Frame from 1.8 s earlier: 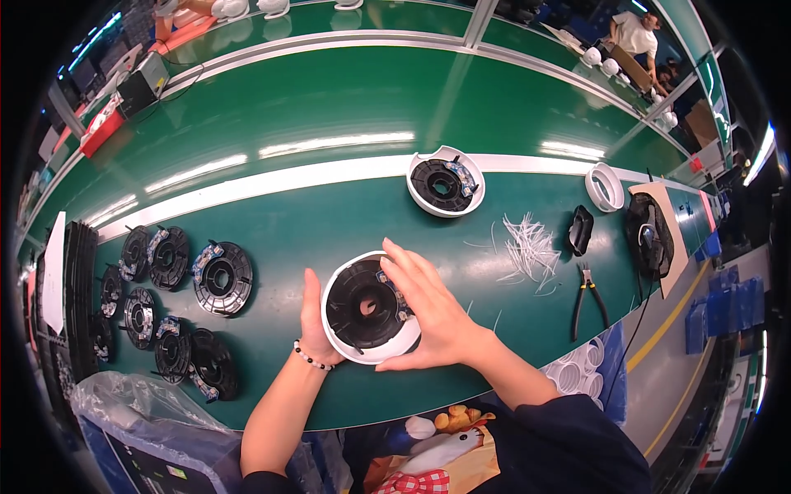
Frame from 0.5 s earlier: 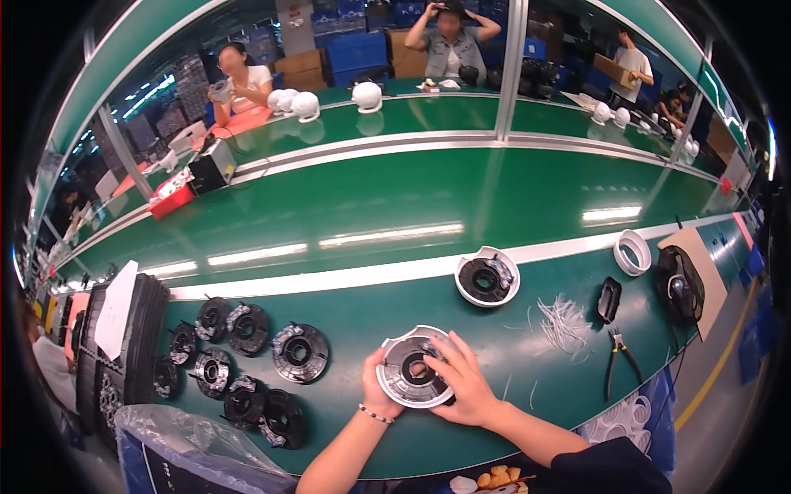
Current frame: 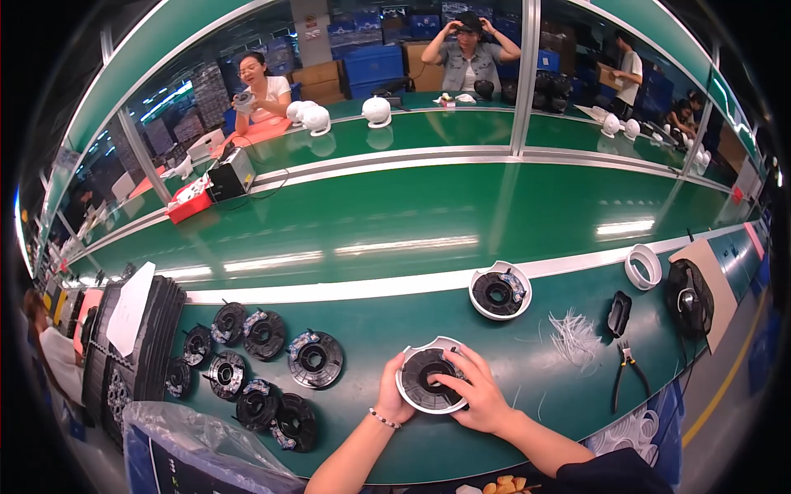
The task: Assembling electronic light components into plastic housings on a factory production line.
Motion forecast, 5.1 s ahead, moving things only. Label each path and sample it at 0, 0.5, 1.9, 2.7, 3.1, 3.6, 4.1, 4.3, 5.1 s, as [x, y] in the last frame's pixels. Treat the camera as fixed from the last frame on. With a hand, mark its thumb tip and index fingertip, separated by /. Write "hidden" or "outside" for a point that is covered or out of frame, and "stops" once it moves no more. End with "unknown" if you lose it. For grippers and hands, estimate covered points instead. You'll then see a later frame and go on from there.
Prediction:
white round housing with black light module: [434, 377] [434, 378] [436, 374] [466, 367] [447, 357] [451, 335] stops
stack of white plastic rings: hidden hidden hidden hidden [674, 482] [674, 482] outside outside outside
left hand: [399, 352]/[432, 348] [399, 354]/[431, 349] [401, 350]/[431, 344] [401, 351]/[417, 336] [402, 350]/[412, 332] [401, 324]/[402, 318] [377, 326]/[373, 313] [369, 324]/[364, 313] [366, 325]/[363, 312]
right hand: [450, 405]/[438, 377] [451, 404]/[437, 380] [451, 403]/[439, 379] [459, 432]/[460, 403] [642, 389]/[660, 369] [633, 490]/[637, 490] outside outside outside

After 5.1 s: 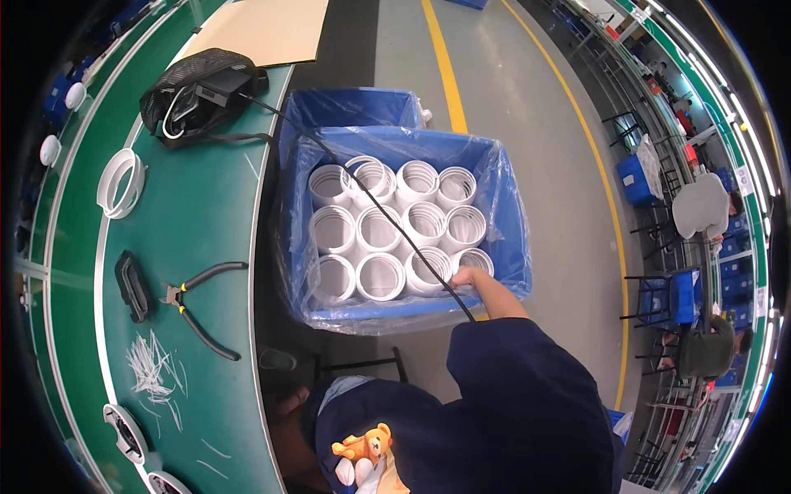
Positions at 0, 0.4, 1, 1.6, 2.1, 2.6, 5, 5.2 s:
stack of white plastic rings: [473, 266] [476, 267] [465, 207] [75, 166] [100, 175] [117, 158] [97, 176] [97, 176]
right hand: [450, 291]/[453, 285] [466, 284]/[473, 276] [481, 186]/[486, 162] [115, 126]/[116, 125] [130, 144]/[127, 146] [144, 139]/[157, 126] [457, 262]/[457, 254] [462, 256]/[461, 249]

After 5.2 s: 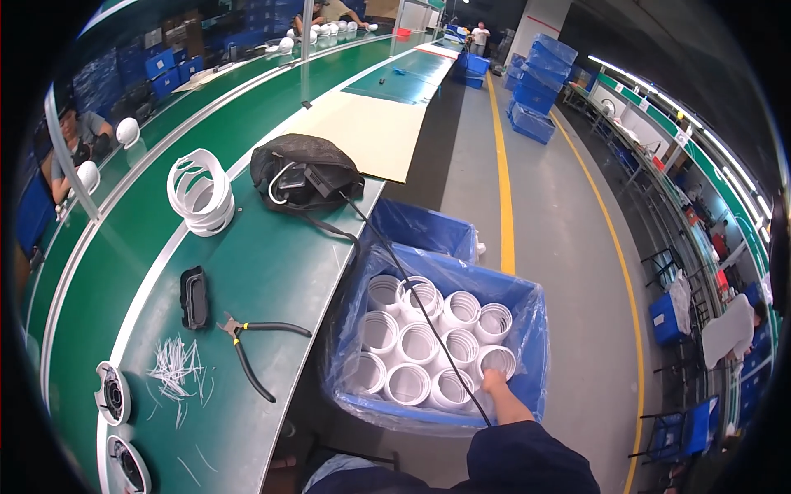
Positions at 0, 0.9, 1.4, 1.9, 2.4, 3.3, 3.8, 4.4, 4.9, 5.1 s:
stack of white plastic rings: [496, 363] [343, 224] [270, 213] [250, 220] [242, 218] stops
stack of white plastic rings: [494, 322] [494, 322] [494, 322] [494, 322] [494, 322] [491, 330] [507, 286] [294, 238] [297, 235] [262, 260]
right hand: [484, 383]/[484, 376] [379, 222]/[373, 214] [294, 218]/[318, 211] [286, 212]/[305, 210] [515, 255]/[516, 248] [482, 345]/[485, 340] [495, 294]/[504, 261] [325, 235]/[325, 224] [351, 220]/[369, 209] [345, 228]/[372, 208]

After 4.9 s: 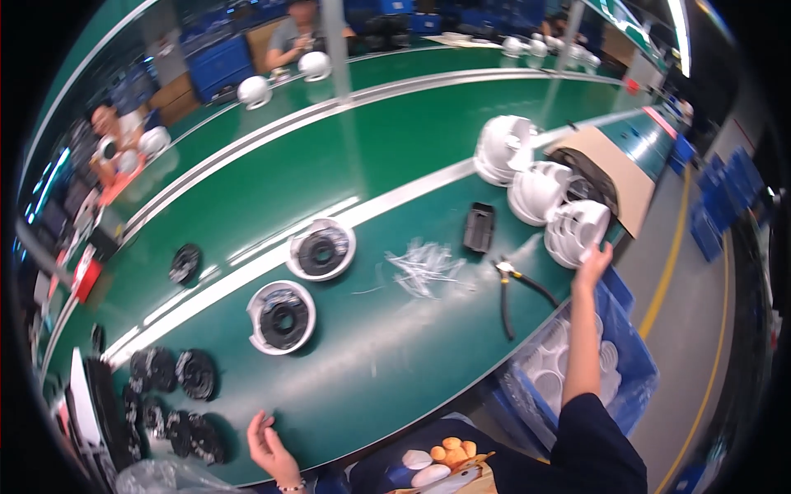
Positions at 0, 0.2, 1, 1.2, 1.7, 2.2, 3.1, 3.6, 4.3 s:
left hand: [267, 429]/[260, 414] [272, 431]/[264, 416] [254, 433]/[235, 417] outside unknown
right hand: [595, 243]/[606, 242] [602, 248]/[621, 245] [433, 280]/[427, 256] [424, 285]/[420, 260] [424, 285]/[420, 259] [420, 283]/[416, 259] [346, 318]/[328, 292] [356, 311]/[340, 281] [359, 304]/[345, 274]

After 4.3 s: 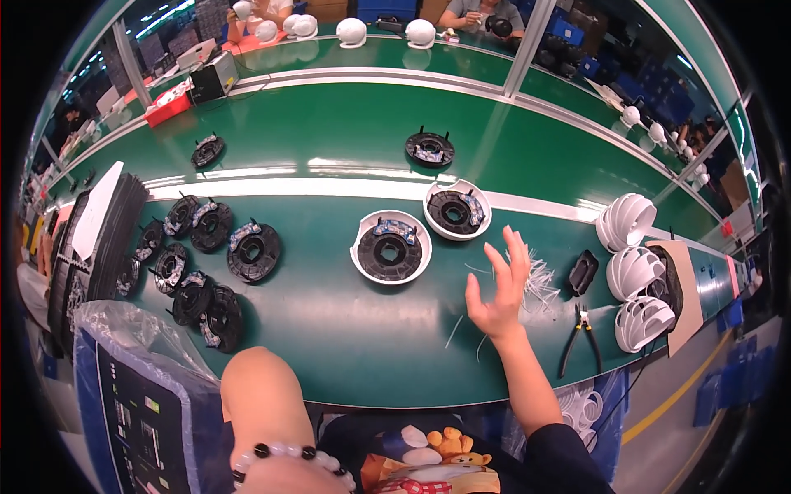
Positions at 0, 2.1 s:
black round light module: [429, 149] [447, 142]
right hand: [475, 279]/[489, 247] [455, 161]/[458, 149]

